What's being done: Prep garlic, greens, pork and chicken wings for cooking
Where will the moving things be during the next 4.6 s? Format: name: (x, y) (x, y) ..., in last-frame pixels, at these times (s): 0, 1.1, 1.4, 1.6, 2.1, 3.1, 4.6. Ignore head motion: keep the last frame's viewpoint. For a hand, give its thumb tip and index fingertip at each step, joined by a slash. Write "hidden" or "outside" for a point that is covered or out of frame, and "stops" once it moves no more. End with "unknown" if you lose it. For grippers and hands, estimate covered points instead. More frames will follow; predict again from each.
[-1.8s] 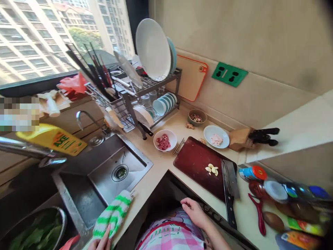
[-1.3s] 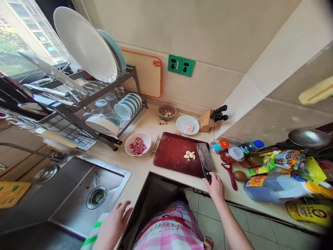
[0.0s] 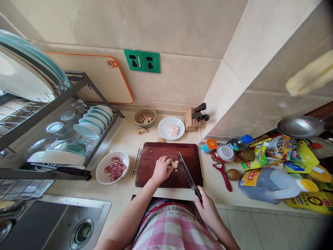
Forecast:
cleaver with black handle: (188, 175) (180, 164) (180, 163) (179, 162) (180, 164) (180, 165) (181, 169)
right hand: (196, 195)/(195, 188) (189, 180)/(189, 177) (190, 180)/(189, 177) (190, 180)/(189, 177) (190, 179)/(189, 178) (189, 181)/(188, 178) (190, 183)/(189, 181)

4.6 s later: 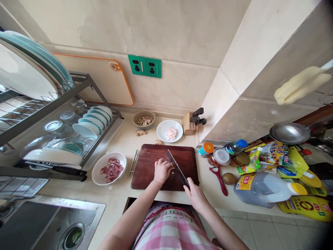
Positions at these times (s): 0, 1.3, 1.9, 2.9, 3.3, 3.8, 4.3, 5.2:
left hand: (173, 167)/(173, 168) (171, 167)/(172, 169) (166, 168)/(165, 165) (172, 168)/(172, 169) stops

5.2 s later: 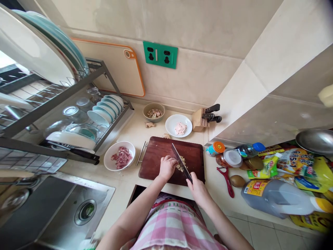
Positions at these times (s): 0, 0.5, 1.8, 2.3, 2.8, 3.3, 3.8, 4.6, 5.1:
cleaver with black handle: (182, 162) (180, 159) (178, 157) (177, 157) (177, 158) (176, 157) (175, 156) (180, 166) (182, 163)
left hand: (178, 163)/(178, 164) (173, 165)/(175, 164) (174, 165)/(172, 167) (174, 164)/(172, 167) (174, 164)/(173, 166) (173, 164)/(172, 166) (169, 161)/(170, 160) (160, 158)/(163, 154) (163, 158)/(166, 156)
right hand: (189, 178)/(189, 178) (186, 177)/(186, 178) (182, 175)/(183, 174) (181, 174)/(182, 173) (182, 172)/(183, 172) (180, 173)/(182, 172) (179, 172)/(180, 171) (193, 174)/(193, 172) (194, 166)/(194, 164)

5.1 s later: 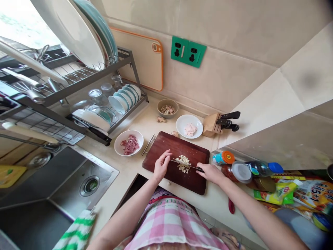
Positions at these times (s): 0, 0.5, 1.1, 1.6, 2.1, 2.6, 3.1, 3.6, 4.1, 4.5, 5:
cleaver with black handle: (185, 165) (186, 168) (185, 160) (186, 159) (184, 164) (182, 166) (188, 162) (192, 164) (191, 161) (191, 162) (183, 165)
left hand: (169, 155)/(171, 154) (169, 158)/(171, 157) (165, 165)/(164, 161) (169, 184)/(169, 185) (171, 170)/(171, 170) (167, 173)/(168, 173) (170, 174)/(171, 172) (183, 164)/(184, 163) (185, 171)/(185, 170) (181, 165)/(181, 166) (166, 155)/(167, 154)
right hand: (197, 171)/(198, 168) (198, 173)/(199, 172) (199, 170)/(200, 169) (198, 170)/(199, 169) (196, 177)/(199, 178) (195, 179)/(198, 179) (197, 176)/(201, 179) (196, 179)/(198, 184) (194, 176)/(195, 180) (192, 177)/(193, 181) (193, 185)/(193, 182)

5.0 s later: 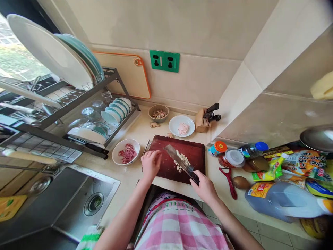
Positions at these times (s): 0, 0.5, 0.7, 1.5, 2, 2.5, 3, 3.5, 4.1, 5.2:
cleaver with black handle: (181, 162) (181, 172) (181, 173) (187, 173) (191, 173) (205, 174) (194, 174) (187, 168) (177, 166) outside
peeled garlic: (181, 161) (181, 161) (185, 160) (186, 159) (186, 159) (186, 159) (182, 160) (180, 159) (173, 159) outside
left hand: (162, 155)/(163, 154) (183, 169)/(184, 170) (183, 161)/(183, 165) (182, 160)/(183, 163) (178, 159)/(179, 161) (169, 158)/(173, 151) (172, 168)/(178, 152) (173, 168)/(178, 154) (169, 165)/(175, 153) outside
right hand: (193, 179)/(192, 176) (194, 187)/(191, 182) (194, 188)/(192, 183) (204, 187)/(200, 183) (212, 188)/(207, 184) (217, 194)/(214, 197) (196, 191)/(193, 196) (187, 183)/(186, 188) (178, 180)/(177, 185) outside

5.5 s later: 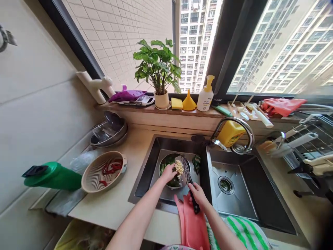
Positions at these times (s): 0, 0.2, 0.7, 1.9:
peeled garlic: (179, 167) (178, 165) (177, 169) (170, 167)
right hand: (188, 183)/(191, 188) (185, 178)/(188, 184) (187, 179)/(190, 185) (185, 177)/(188, 183)

